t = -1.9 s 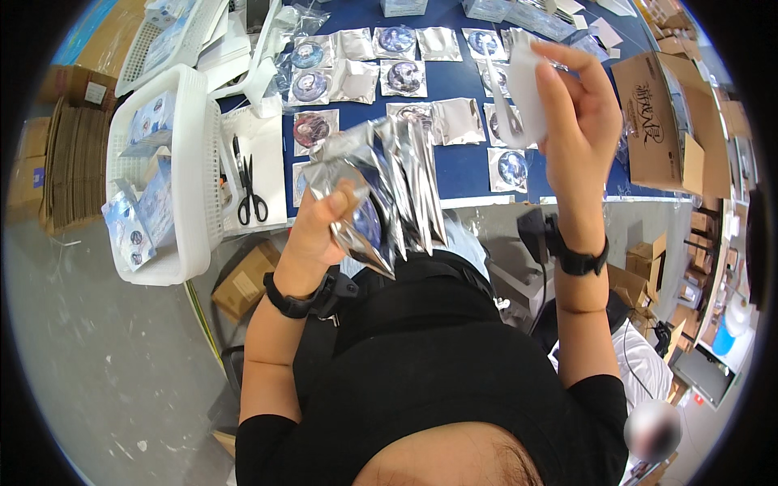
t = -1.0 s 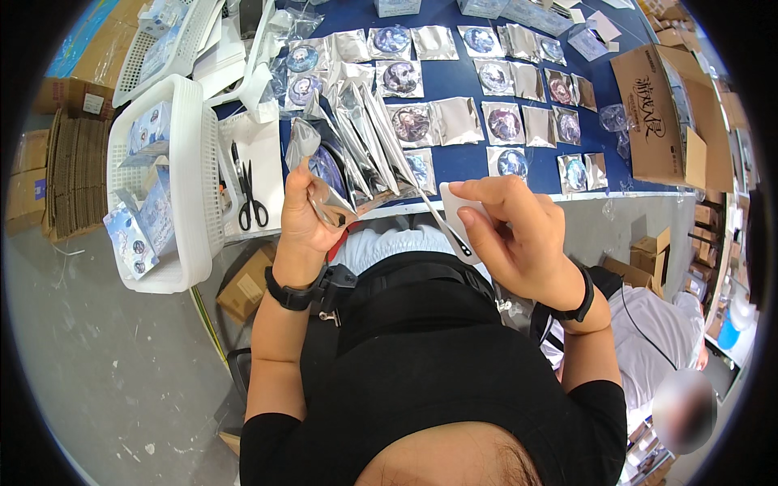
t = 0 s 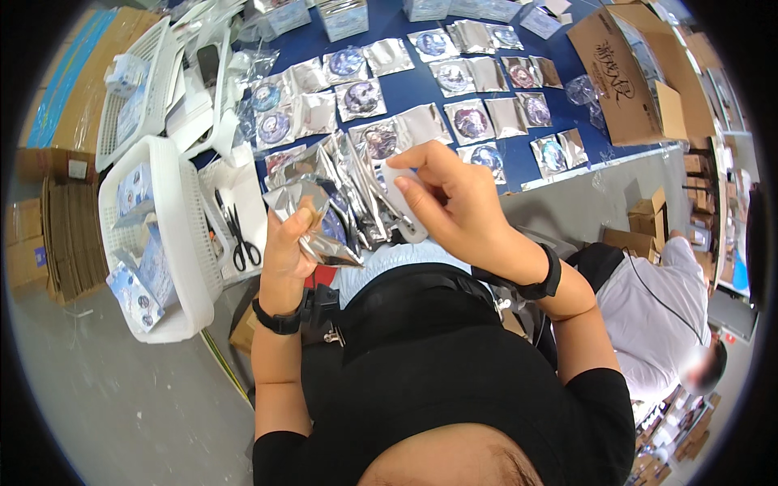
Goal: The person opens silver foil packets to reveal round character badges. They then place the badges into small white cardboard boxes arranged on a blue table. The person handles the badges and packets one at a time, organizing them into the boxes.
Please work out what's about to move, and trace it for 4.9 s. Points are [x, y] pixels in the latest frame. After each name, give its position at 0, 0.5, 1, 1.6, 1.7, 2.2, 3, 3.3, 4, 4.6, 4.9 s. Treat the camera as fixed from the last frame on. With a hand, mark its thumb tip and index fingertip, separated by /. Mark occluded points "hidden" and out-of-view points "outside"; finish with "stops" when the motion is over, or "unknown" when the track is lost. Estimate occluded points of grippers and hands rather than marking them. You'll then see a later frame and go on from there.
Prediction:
white plastic letter opener: [399, 200] [422, 166] [428, 153] [444, 137] [452, 133] [459, 115] [494, 131] [500, 124] [488, 85] [493, 143] [487, 143]
bunch of silver foil packets: [334, 200] [353, 178] [370, 174] [387, 184] [391, 182] [395, 182] [413, 179] [428, 180] [441, 171] [347, 154] [354, 145]
left hand: [298, 210]/[305, 175] [311, 194]/[347, 167] [361, 198]/[374, 172] [374, 198]/[373, 163] [373, 199]/[369, 154] [406, 219]/[376, 139] [434, 234]/[398, 145] [446, 230]/[413, 144] [449, 223]/[434, 142] [312, 186]/[337, 137] [307, 181]/[341, 132]
right hand: [403, 184]/[403, 164] [410, 187]/[418, 134] [428, 173]/[423, 123] [442, 146]/[429, 106] [445, 143]/[432, 101] [460, 125]/[445, 88] [492, 145]/[484, 106] [495, 140]/[491, 104] [509, 80]/[492, 42] [500, 151]/[486, 115] [491, 156]/[478, 117]

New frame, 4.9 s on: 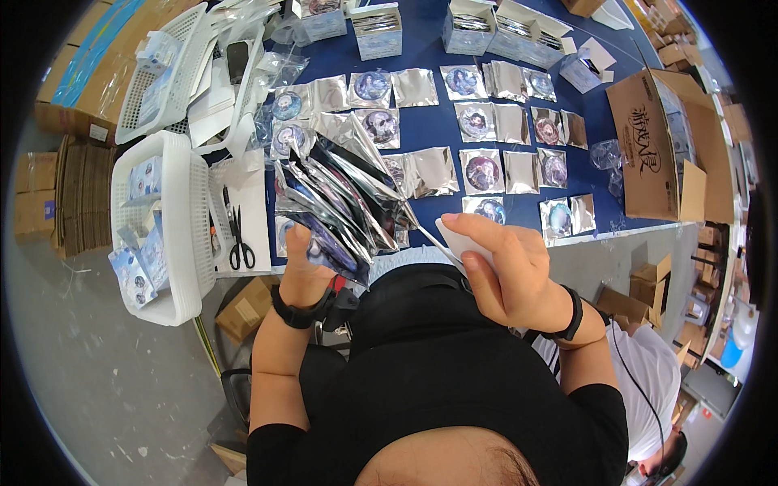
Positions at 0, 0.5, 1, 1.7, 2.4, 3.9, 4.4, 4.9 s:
white plastic letter opener: [462, 241] [454, 225] [446, 214] [451, 196] [467, 205] [471, 211] [490, 210] [502, 204]
bunch of silver foil packets: [344, 198] [354, 201] [350, 206] [371, 221] [374, 233] [373, 238] [390, 248] [399, 251]
left hand: [292, 230]/[337, 179] [307, 238]/[342, 183] [339, 240]/[337, 190] [354, 268]/[339, 173] [372, 264]/[356, 181] [374, 287]/[351, 193] [399, 289]/[385, 221] [406, 295]/[385, 217]
right hand: [466, 250]/[456, 216] [457, 231]/[452, 195] [444, 216]/[446, 191] [452, 205]/[455, 167] [465, 219]/[469, 178] [468, 220]/[475, 187] [486, 218]/[491, 179] [506, 228]/[514, 172]

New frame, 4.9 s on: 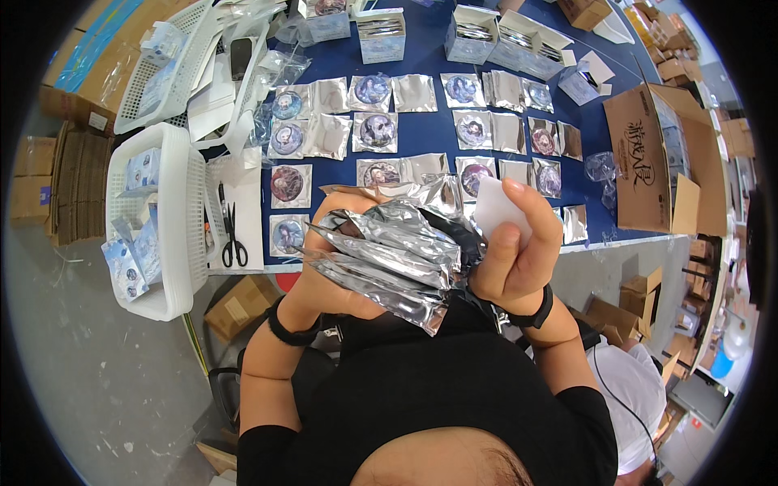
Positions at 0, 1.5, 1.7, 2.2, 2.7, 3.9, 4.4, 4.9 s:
white plastic letter opener: [498, 210] [510, 210] [510, 206] [451, 245] [474, 272] [536, 211] [596, 223] hidden
bunch of silver foil packets: [395, 253] [364, 270] [362, 272] [368, 270] [385, 278] [349, 224] [341, 189] [387, 186]
left hand: [400, 297]/[383, 219] [321, 312]/[364, 214] [316, 313]/[364, 221] [333, 291]/[370, 207] [357, 297]/[383, 219] [331, 238]/[362, 179] [322, 164]/[381, 154] [331, 185]/[381, 173]
right hand: [501, 233]/[512, 180] [516, 213]/[495, 217] [519, 207]/[493, 218] [467, 262]/[466, 258] [484, 272]/[483, 284] [550, 216]/[557, 201] [594, 232]/[596, 232] [584, 186]/[589, 171]

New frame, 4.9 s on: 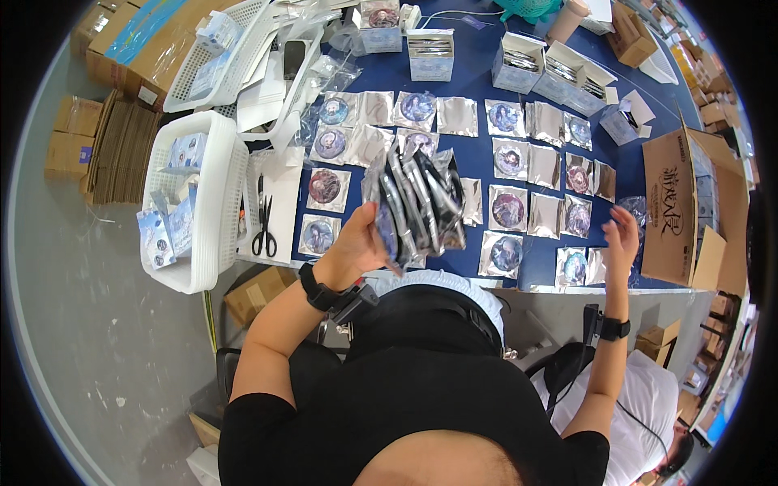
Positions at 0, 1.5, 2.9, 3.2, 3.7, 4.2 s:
bunch of silver foil packets: [416, 204] [347, 225] [343, 208] [336, 203] [312, 213] [310, 214]
lavender chibi character badge: hidden [357, 230] [336, 209] hidden hidden hidden
silver foil packet: hidden [342, 248] [335, 228] [328, 219] [333, 167] [371, 145]
left hand: [363, 195]/[413, 190] [333, 249]/[350, 229] [326, 227]/[341, 218] [312, 223]/[339, 212] [292, 225]/[312, 209] [288, 228]/[303, 212]
right hand: [611, 229]/[617, 215] [367, 221]/[368, 218] [349, 216]/[347, 204] [334, 225]/[335, 211] [347, 152]/[355, 152] [381, 131]/[385, 121]

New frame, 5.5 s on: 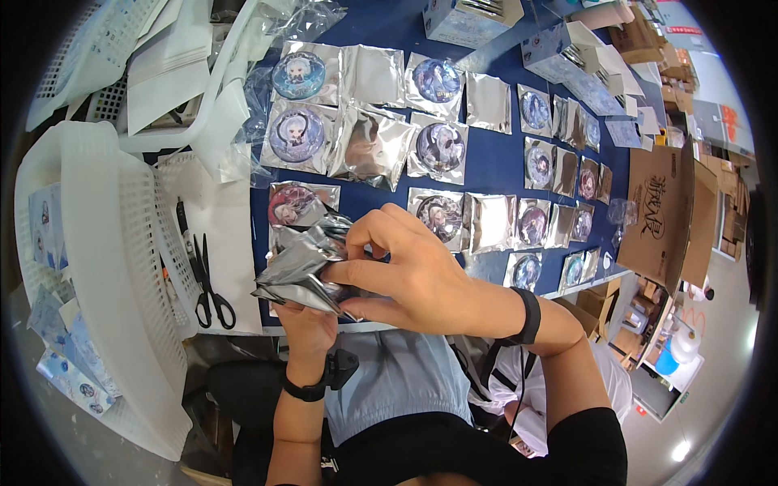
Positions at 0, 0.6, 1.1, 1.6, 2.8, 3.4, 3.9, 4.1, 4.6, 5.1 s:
bunch of silver foil packets: [310, 267] [321, 268] [321, 269] [362, 285] [490, 202] [487, 190] [488, 195] [488, 201] [516, 208] [512, 203]
blue character badge: hidden [368, 255] [374, 275] [450, 313] [557, 196] [552, 164] hidden hidden hidden hidden
silver foil packet: [298, 289] [313, 275] [307, 283] [318, 300] [458, 233] [446, 223] [475, 217] [480, 230] [579, 133] [563, 123]
left hand: [319, 302]/[297, 256] [328, 300]/[339, 282] [328, 313]/[330, 286] [361, 317]/[342, 277] [513, 233]/[486, 206] [498, 212]/[468, 198] [513, 217]/[463, 199] [506, 228]/[466, 202] [514, 221]/[492, 195] [515, 217]/[490, 190]
right hand: [357, 295]/[342, 279] [397, 241]/[390, 225] [404, 278]/[393, 232] [459, 328]/[462, 283] [576, 185]/[563, 169] [566, 184]/[567, 160] [548, 212]/[547, 177] [551, 213]/[555, 192] [593, 128]/[589, 125] [573, 105]/[568, 96]

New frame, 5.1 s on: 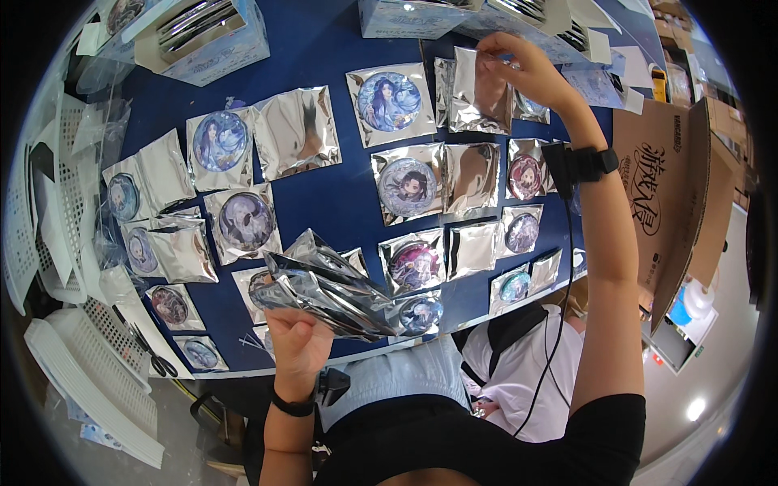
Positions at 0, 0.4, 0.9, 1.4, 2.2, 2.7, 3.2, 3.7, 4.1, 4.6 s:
bunch of silver foil packets: [322, 288] [339, 281] [326, 276] [350, 270] [353, 280] [362, 295] [361, 315] [363, 364] [369, 352] [382, 338]
magenta character badge: hidden hidden hidden [399, 292] [410, 276] [417, 281] [411, 297] [394, 378] [419, 361] [418, 348]
silver foil packet: hidden hidden [303, 298] [339, 285] [340, 289] [354, 294] [359, 319] [349, 373] [365, 364] [368, 349]
left hand: [299, 327]/[302, 267] [322, 317]/[306, 266] [320, 330]/[309, 280] [357, 315]/[337, 267] [357, 324]/[350, 286] [363, 330]/[362, 300] [362, 342]/[348, 294] [356, 390]/[336, 344] [371, 378]/[353, 333] [383, 370]/[360, 325]
right hand: [490, 62]/[481, 49] [505, 74]/[491, 54] [392, 300]/[370, 298] [408, 303]/[407, 285] [433, 266]/[428, 260] [433, 272]/[438, 265] [426, 302]/[435, 288] [411, 381]/[408, 370] [434, 360]/[423, 331] [427, 362]/[429, 346]

